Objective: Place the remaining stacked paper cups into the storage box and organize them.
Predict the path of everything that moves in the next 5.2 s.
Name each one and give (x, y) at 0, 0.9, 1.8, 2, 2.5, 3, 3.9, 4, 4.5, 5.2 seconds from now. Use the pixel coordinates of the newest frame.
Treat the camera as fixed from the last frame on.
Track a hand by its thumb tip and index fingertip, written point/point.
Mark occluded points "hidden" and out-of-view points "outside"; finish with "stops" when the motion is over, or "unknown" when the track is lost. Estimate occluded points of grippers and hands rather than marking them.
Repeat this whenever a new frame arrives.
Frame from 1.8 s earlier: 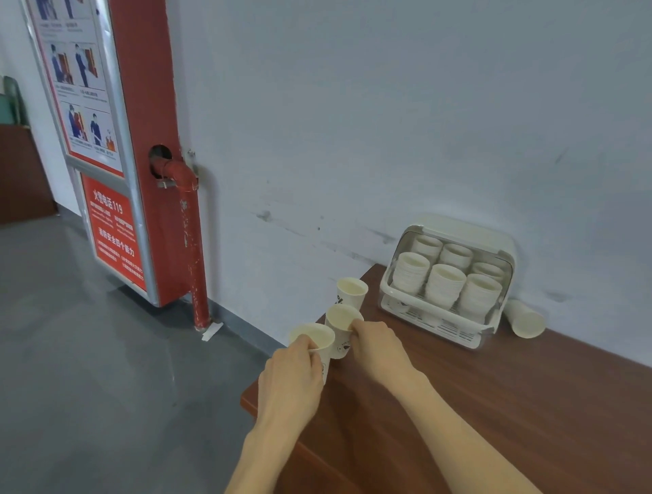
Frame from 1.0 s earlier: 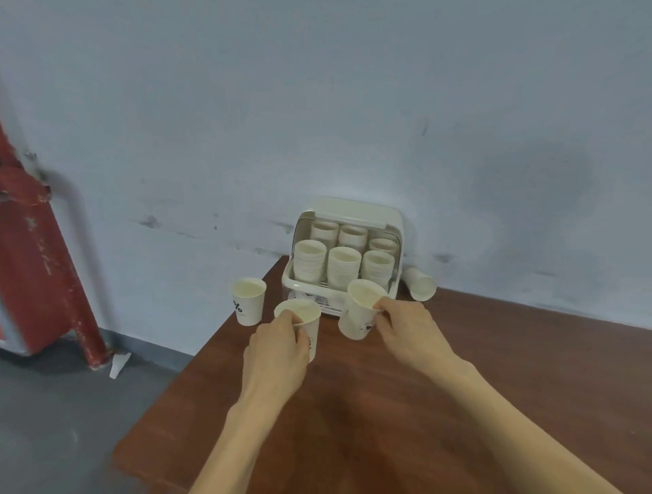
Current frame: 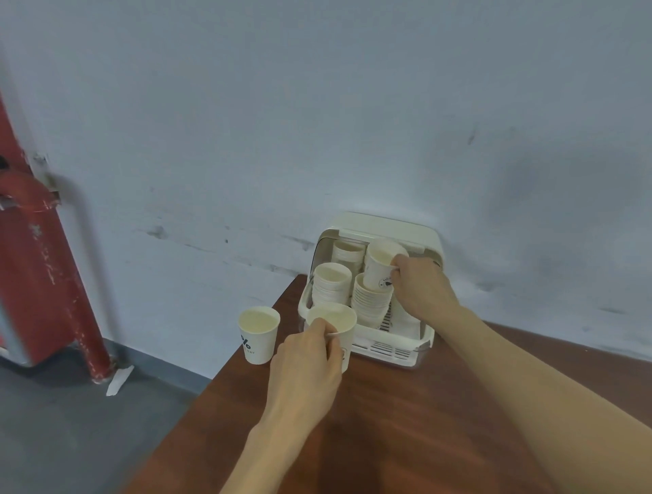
white paper cup: (334, 328) (338, 247) (335, 274) stops
white paper cup: (382, 265) (371, 293) (374, 287) stops
white paper cup: (259, 334) (259, 334) (259, 334) (259, 334) (259, 334) (260, 327) (354, 355) (374, 363) (461, 349) (473, 326)
left hand: (333, 332)/(336, 335) (332, 242)/(337, 248) (332, 274)/(338, 288) (334, 276)/(340, 274) (291, 310)/(296, 295) (263, 336)/(262, 329) (358, 360)/(358, 371) (377, 370)/(377, 381) (473, 360)/(470, 361) (486, 329)/(485, 331)
right hand: (402, 269)/(400, 272) (400, 297)/(388, 293) (398, 310)/(383, 283) (404, 309)/(389, 274) (411, 330)/(394, 286) (417, 348)/(400, 311) (455, 382)/(440, 342) (463, 390)/(449, 350) (524, 395)/(508, 360) (502, 369)/(495, 349)

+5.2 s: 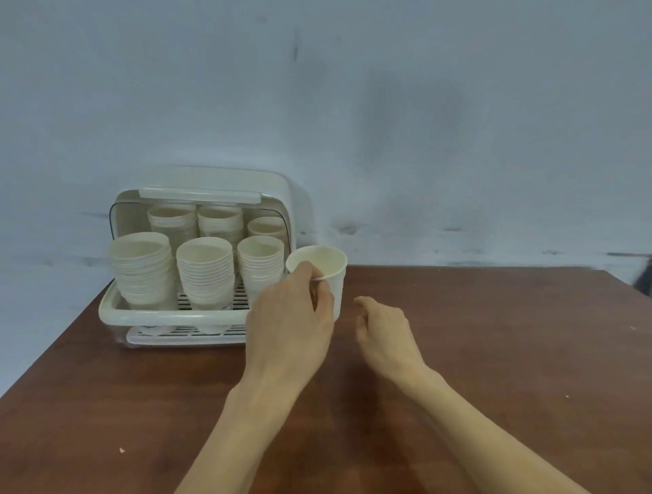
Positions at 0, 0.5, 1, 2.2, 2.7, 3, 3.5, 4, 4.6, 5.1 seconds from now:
white paper cup: (319, 277) (272, 267) (268, 268) (129, 214) (101, 215) (116, 202) (96, 193) (136, 242) (148, 239) (147, 239)
white paper cup: (323, 265) (324, 264) (322, 259) (225, 202) (203, 248) (207, 249) (203, 251) (200, 252) (203, 249) (205, 248)
left hand: (324, 278)/(326, 280) (273, 262)/(280, 268) (268, 260)/(275, 264) (122, 219)/(134, 225) (99, 225)/(116, 233) (111, 217)/(126, 222) (88, 204)/(105, 208) (127, 243)/(136, 251) (142, 242)/(148, 256) (143, 245)/(149, 228)
right hand: (362, 313)/(356, 294) (316, 281)/(320, 287) (327, 273)/(321, 281) (245, 216)/(237, 213) (235, 258)/(216, 250) (236, 261)/(222, 252) (211, 261)/(212, 248) (204, 261)/(207, 246) (204, 258)/(210, 245) (214, 263)/(207, 236)

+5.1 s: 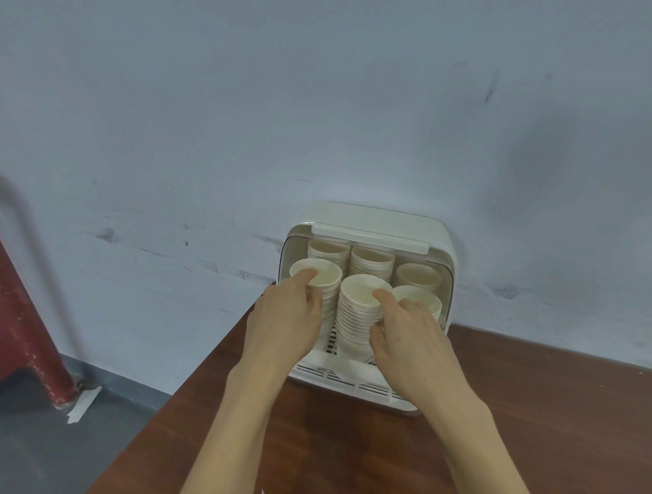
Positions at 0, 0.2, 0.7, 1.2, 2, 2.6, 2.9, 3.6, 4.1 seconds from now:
clear storage box lid with white handle: (370, 237) (370, 237) (370, 240) (364, 275) (355, 269) (359, 246) (359, 246) (359, 248) (365, 291)
stack of white paper cups: (326, 301) (326, 301) (326, 301) (326, 301) (313, 306) (322, 296) (323, 295) (309, 289) (309, 289)
stack of white paper cups: (359, 318) (363, 320) (363, 320) (363, 320) (363, 320) (363, 320) (363, 320) (369, 309) (360, 314)
left hand: (314, 282)/(317, 265) (300, 257)/(310, 249) (323, 227)/(335, 222) (316, 263)/(323, 260) (327, 311)/(291, 299) (322, 302)/(314, 272) (322, 301)/(309, 271) (360, 310)/(358, 278) (318, 305)/(323, 281)
right hand: (377, 315)/(371, 282) (415, 278)/(402, 260) (418, 249)/(410, 246) (414, 297)/(402, 289) (416, 290)/(405, 281) (420, 263)/(409, 245) (421, 267)/(408, 243) (417, 268)/(407, 247) (416, 331)/(401, 314)

